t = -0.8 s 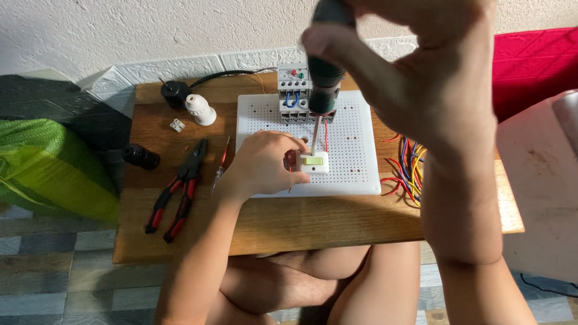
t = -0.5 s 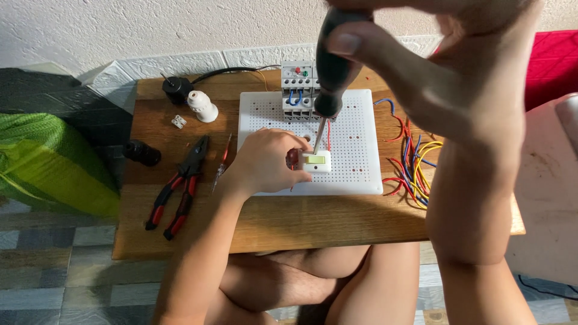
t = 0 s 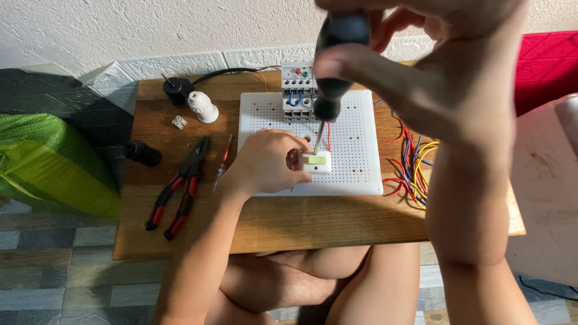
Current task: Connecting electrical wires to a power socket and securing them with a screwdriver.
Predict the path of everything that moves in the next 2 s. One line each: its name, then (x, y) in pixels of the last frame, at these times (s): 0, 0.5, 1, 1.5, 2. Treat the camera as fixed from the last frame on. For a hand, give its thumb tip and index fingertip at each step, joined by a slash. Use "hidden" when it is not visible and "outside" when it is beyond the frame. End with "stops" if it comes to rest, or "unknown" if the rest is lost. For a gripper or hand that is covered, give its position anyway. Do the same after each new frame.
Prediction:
screwdriver with dark green handle: (334, 79) (331, 78) (315, 77) (273, 81) (261, 89)
left hand: (307, 178)/(309, 154) (307, 180)/(308, 155) (289, 123)/(295, 100) (263, 120)/(284, 105) (244, 101)/(300, 110)
right hand: (313, 62)/(340, 11) (319, 69)/(341, 8) (327, 24)/outside (266, 66)/(271, 15) (266, 80)/(265, 19)

